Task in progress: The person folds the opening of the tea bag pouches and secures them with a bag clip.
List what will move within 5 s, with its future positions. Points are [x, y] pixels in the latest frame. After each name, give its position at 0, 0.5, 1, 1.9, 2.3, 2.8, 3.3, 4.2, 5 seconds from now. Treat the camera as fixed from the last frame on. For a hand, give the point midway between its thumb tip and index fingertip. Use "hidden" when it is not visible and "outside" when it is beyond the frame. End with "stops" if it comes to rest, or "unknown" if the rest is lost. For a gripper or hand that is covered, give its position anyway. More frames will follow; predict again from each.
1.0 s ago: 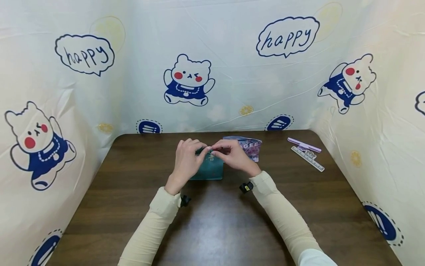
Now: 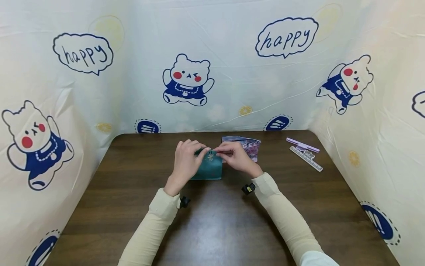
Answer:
right hand: [209, 153] [210, 154] [210, 154] [201, 152] [201, 152] [201, 151] [201, 151] [204, 152] [206, 153]

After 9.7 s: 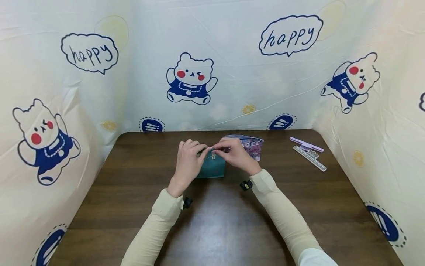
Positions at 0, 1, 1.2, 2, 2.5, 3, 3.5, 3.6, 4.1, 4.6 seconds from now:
right hand: [206, 151] [211, 152] [212, 153] [213, 152] [214, 152] [213, 153] [213, 152] [214, 152] [213, 153] [224, 149]

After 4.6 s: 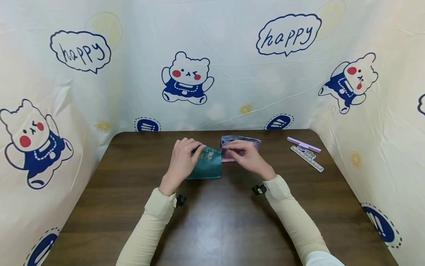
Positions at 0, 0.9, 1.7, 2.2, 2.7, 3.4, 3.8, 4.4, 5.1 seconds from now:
white piano-key bag clip: [308, 158] [308, 158] [304, 155] [304, 156] [299, 158] [252, 169] [240, 166] [233, 159] [224, 156]
right hand: [220, 151] [278, 145] [301, 153] [302, 156] [293, 153] [247, 163] [233, 159] [228, 151] [222, 152]

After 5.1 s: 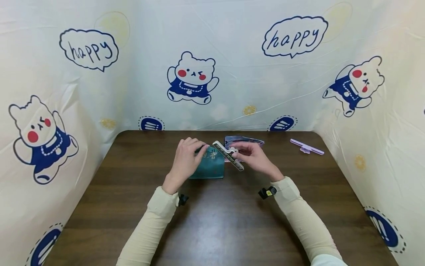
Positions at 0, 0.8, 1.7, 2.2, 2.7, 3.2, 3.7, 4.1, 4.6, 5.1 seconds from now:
white piano-key bag clip: [229, 155] [234, 155] [228, 153] [227, 152] [223, 151] [221, 150] [220, 150] [219, 149] [218, 148] [215, 146]
left hand: [202, 147] [202, 147] [203, 148] [202, 148] [201, 147] [200, 145] [198, 145] [196, 145] [194, 145] [193, 145]
right hand: [226, 152] [232, 152] [226, 150] [224, 149] [219, 148] [217, 147] [217, 148] [216, 146] [216, 146] [214, 144]

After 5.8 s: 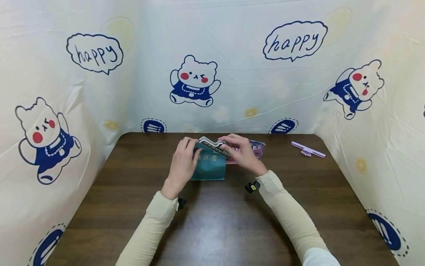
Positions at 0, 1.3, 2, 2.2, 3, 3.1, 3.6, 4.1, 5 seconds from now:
teal tea pouch: [209, 163] [208, 163] [207, 163] [207, 162] [204, 155] [203, 154] [205, 148] [205, 149] [201, 148]
white piano-key bag clip: [215, 146] [214, 146] [211, 144] [210, 143] [207, 136] [206, 135] [206, 130] [206, 130] [209, 132]
left hand: [195, 146] [195, 147] [194, 148] [193, 145] [191, 135] [191, 134] [192, 130] [191, 130] [233, 140]
right hand: [214, 143] [213, 143] [203, 148] [201, 148] [200, 138] [199, 137] [200, 132] [200, 133] [239, 137]

